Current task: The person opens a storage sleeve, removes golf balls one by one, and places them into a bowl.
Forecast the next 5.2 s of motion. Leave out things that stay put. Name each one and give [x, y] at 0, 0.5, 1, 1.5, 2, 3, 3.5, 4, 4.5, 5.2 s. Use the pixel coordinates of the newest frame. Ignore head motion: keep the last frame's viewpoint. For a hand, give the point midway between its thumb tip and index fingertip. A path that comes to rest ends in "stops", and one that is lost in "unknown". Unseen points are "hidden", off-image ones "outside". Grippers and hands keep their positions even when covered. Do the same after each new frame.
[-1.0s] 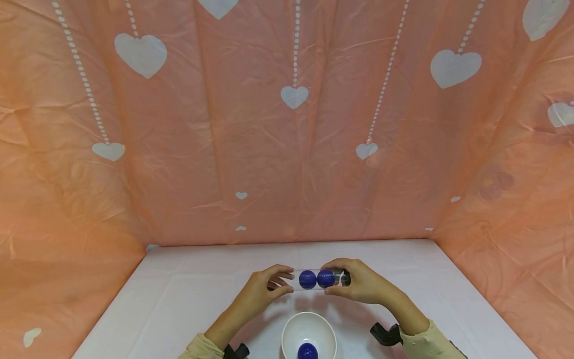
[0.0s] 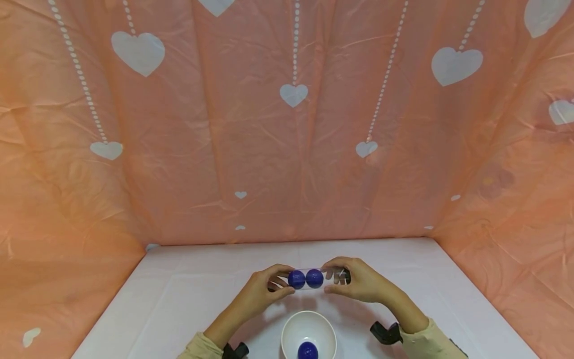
blue golf ball: [297, 279] [294, 280] [292, 277] [291, 277] [291, 278] [287, 289] [288, 301] [295, 313] [296, 327] [317, 346]
left hand: [292, 281] [291, 281] [290, 279] [289, 278] [288, 280] [286, 288] [286, 299] [291, 312] [293, 323] [293, 321]

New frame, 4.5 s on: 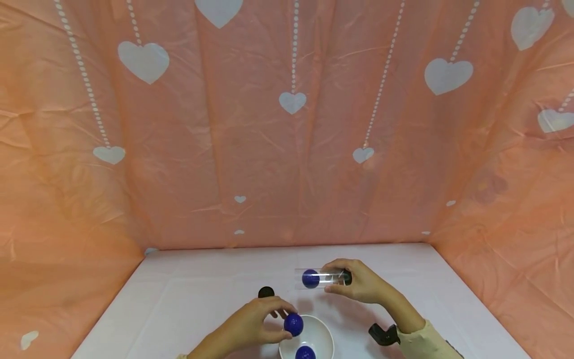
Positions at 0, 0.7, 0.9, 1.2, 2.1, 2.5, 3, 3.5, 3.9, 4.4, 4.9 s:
blue golf ball: [293, 324] [315, 344] stops
blue golf ball: [310, 278] [310, 279] [310, 279] [310, 279] [307, 283] [307, 284] [306, 283] [306, 284] [293, 285] stops
left hand: [291, 326] [291, 324] [288, 314] [285, 306] [286, 284] stops

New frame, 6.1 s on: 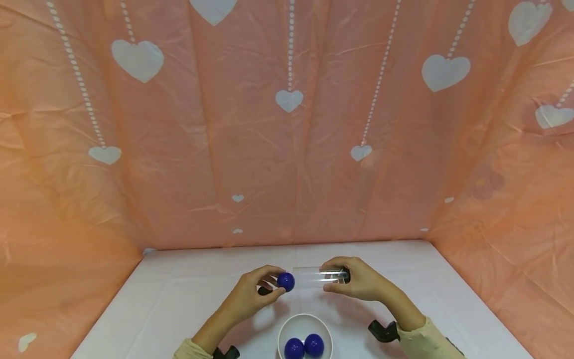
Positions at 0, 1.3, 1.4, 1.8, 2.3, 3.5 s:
blue golf ball: [285, 282] [291, 301] [291, 304] [295, 311] [298, 318] [303, 334]
left hand: [283, 283] [288, 302] [289, 305] [291, 312] [293, 319] [294, 317]

